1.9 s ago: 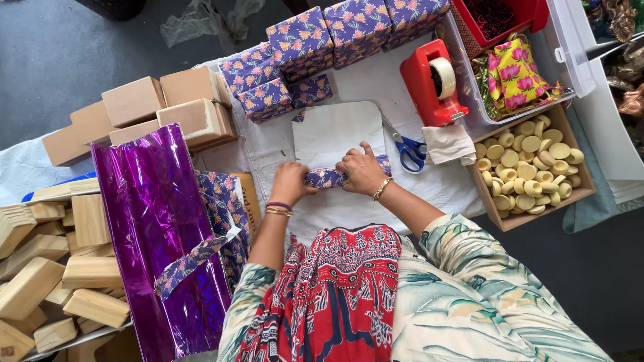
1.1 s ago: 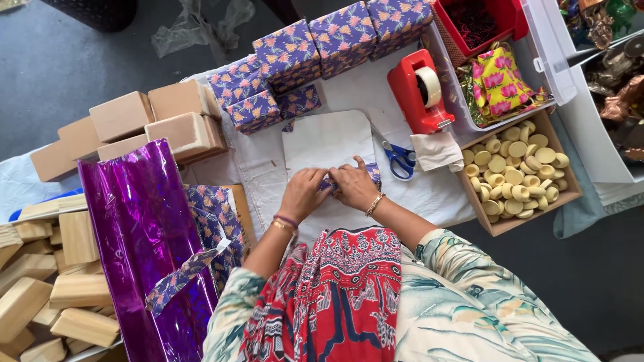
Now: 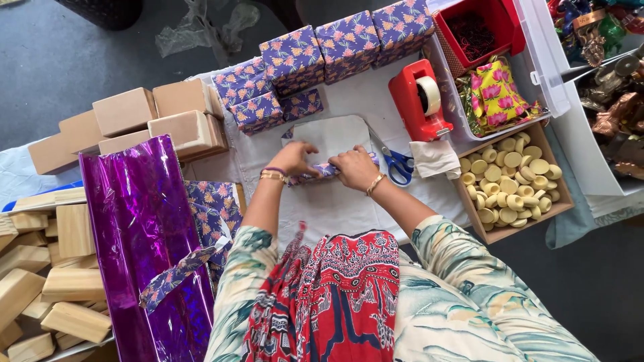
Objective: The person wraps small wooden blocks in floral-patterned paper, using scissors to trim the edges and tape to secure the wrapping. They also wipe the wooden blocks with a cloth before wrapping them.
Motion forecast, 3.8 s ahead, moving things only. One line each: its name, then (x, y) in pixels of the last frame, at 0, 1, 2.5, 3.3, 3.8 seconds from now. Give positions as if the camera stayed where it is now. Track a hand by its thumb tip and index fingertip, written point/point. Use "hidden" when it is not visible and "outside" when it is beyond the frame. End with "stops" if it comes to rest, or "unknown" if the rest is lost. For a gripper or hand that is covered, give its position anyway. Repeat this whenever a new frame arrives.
wooden block in blue floral wrapping paper: (328, 170) (331, 155) (338, 190) (337, 200) (334, 204)
left hand: (318, 177)/(317, 155) (322, 164)/(325, 150) (334, 187)/(324, 175) (333, 198)/(333, 191) (331, 212)/(319, 175)
right hand: (338, 173)/(333, 164) (337, 169)/(332, 147) (347, 196)/(344, 174) (347, 209)/(337, 181) (348, 209)/(334, 188)

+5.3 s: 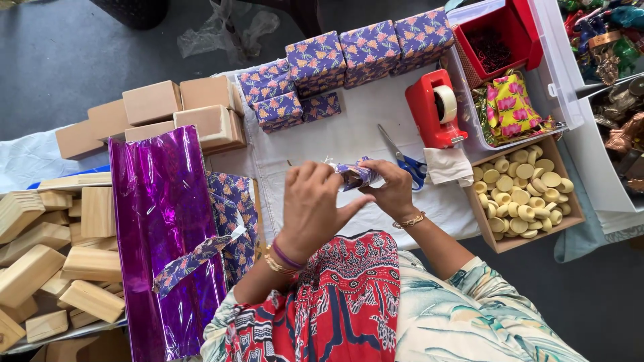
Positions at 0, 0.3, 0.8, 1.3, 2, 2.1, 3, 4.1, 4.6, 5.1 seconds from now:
wooden block in blue floral wrapping paper: (352, 176) (358, 173) (355, 169) (351, 185) (315, 197) (301, 186) (271, 215) (216, 246) (212, 265) (195, 254)
blue-handled scissors: (401, 160) (401, 160) (401, 160) (401, 160) (409, 164) (403, 165) (333, 194) (245, 218) (224, 224) (252, 196)
left hand: (366, 197)/(342, 180) (363, 187)/(358, 180) (364, 192)/(356, 188) (347, 200)/(343, 169) (320, 213)/(314, 186) (312, 210)/(302, 182) (276, 225)/(271, 196) (211, 256)/(207, 228) (205, 259)/(206, 233) (215, 263)/(194, 237)
right hand: (355, 186)/(361, 164) (356, 182)/(362, 161) (355, 177)/(358, 160) (352, 202)/(353, 160) (418, 179)/(422, 165) (413, 183)/(416, 169) (342, 227)/(330, 184) (259, 237)/(253, 209) (237, 241)/(245, 215) (264, 216)/(261, 197)

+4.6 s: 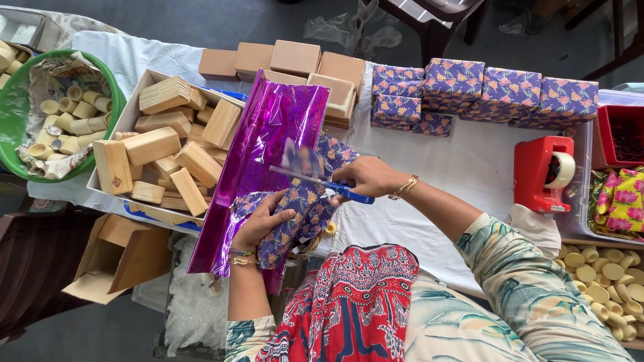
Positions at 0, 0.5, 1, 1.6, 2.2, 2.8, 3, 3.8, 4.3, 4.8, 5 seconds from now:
wooden block in blue floral wrapping paper: (292, 219) (299, 200) (385, 191) (432, 210) (434, 198) (418, 202) (410, 185) (424, 190) (436, 182) (440, 181) (441, 186)
blue-handled scissors: (332, 187) (369, 174) (470, 188) (523, 204) (501, 230) (500, 193) (500, 197) (547, 235) stops
left hand: (293, 211)/(297, 191) (313, 215)/(303, 186) (387, 213)/(401, 207) (387, 216)/(392, 206) (438, 232)/(423, 198) (424, 215)/(424, 191) (417, 196)/(415, 184) (429, 203)/(428, 187) (432, 180)/(435, 177) (437, 180)/(434, 167) (435, 180)/(434, 160)
right hand: (334, 207)/(342, 190) (367, 197)/(363, 181) (444, 200)/(440, 193) (440, 230)/(458, 199) (433, 218)/(458, 208) (429, 213)/(450, 190) (448, 209)/(468, 198) (425, 207)/(436, 180) (439, 200)/(442, 182) (446, 185)/(443, 185) (448, 184)/(444, 180)

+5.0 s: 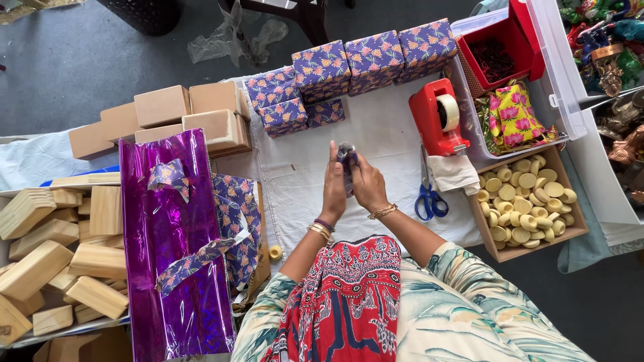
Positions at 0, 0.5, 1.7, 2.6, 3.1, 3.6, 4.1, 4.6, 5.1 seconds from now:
wooden block in blue floral wrapping paper: (347, 164) (340, 168) (346, 175) (361, 175) (365, 177) (361, 180) (363, 179) (351, 174) (344, 166)
left hand: (337, 163)/(331, 142) (334, 159)/(340, 155) (328, 153)/(345, 147) (348, 179)/(353, 167) (358, 193)/(363, 169) (362, 194)/(353, 161) (357, 185)/(358, 171) (346, 166)/(353, 162) (348, 169)/(343, 143)
right hand: (351, 160)/(349, 156) (347, 162)/(344, 146) (349, 178)/(344, 162) (355, 193)/(357, 154) (367, 184)/(365, 162) (366, 188)/(365, 173) (365, 182)/(363, 169) (361, 165)/(358, 158) (360, 169)/(351, 160)

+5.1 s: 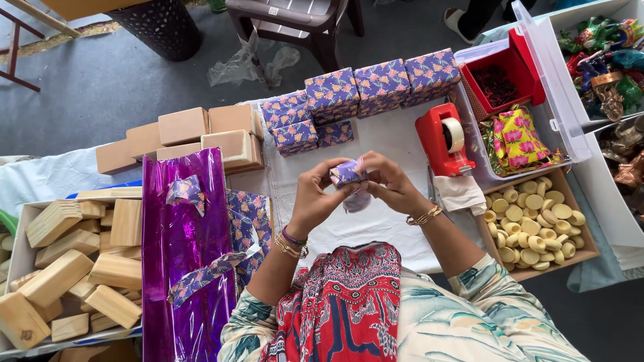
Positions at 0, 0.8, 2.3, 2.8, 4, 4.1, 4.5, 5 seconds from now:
wooden block in blue floral wrapping paper: (350, 183) (364, 205) (368, 172) (379, 158) (384, 154) (383, 154) (375, 187) (356, 195)
left hand: (355, 187)/(350, 161) (368, 218)/(366, 193) (337, 180)/(334, 162) (353, 186)/(344, 164) (363, 194)/(350, 170) (355, 191)/(345, 169) (369, 213)/(338, 165) (355, 194)/(357, 183)
right hand: (366, 187)/(358, 178) (373, 216)/(367, 169) (458, 168)/(476, 159) (429, 172)/(431, 166) (393, 164)/(414, 153) (412, 151)/(432, 139) (364, 201)/(370, 177) (358, 203)/(358, 184)

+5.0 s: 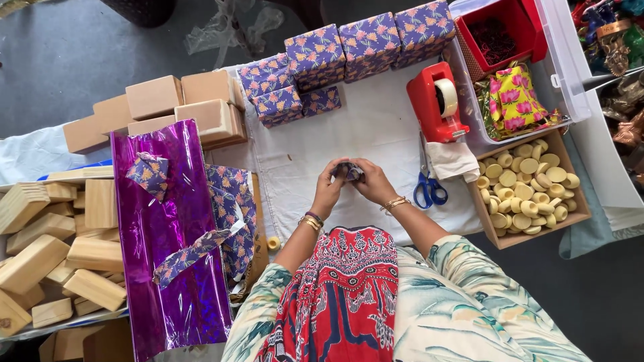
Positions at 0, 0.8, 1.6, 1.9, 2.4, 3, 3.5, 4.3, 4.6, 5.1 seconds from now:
wooden block in blue floral wrapping paper: (348, 172) (353, 164) (351, 167) (351, 172) (355, 179) (355, 171) (360, 175) (363, 175) (364, 173) (360, 170)
left hand: (347, 170)/(349, 158) (340, 160)/(342, 146) (347, 161)/(347, 155) (347, 164)/(350, 158) (352, 177)/(353, 171) (357, 186)/(358, 175) (355, 186)/(357, 171) (370, 178)/(371, 164) stops
right hand: (351, 180)/(350, 159) (359, 160)/(358, 155) (357, 167)/(357, 155) (360, 169)/(357, 164) (361, 177)/(361, 173) (366, 180)/(361, 171) (369, 180)/(366, 173) (384, 177)/(388, 171) (465, 121)/(470, 116) (460, 124)/(465, 121)

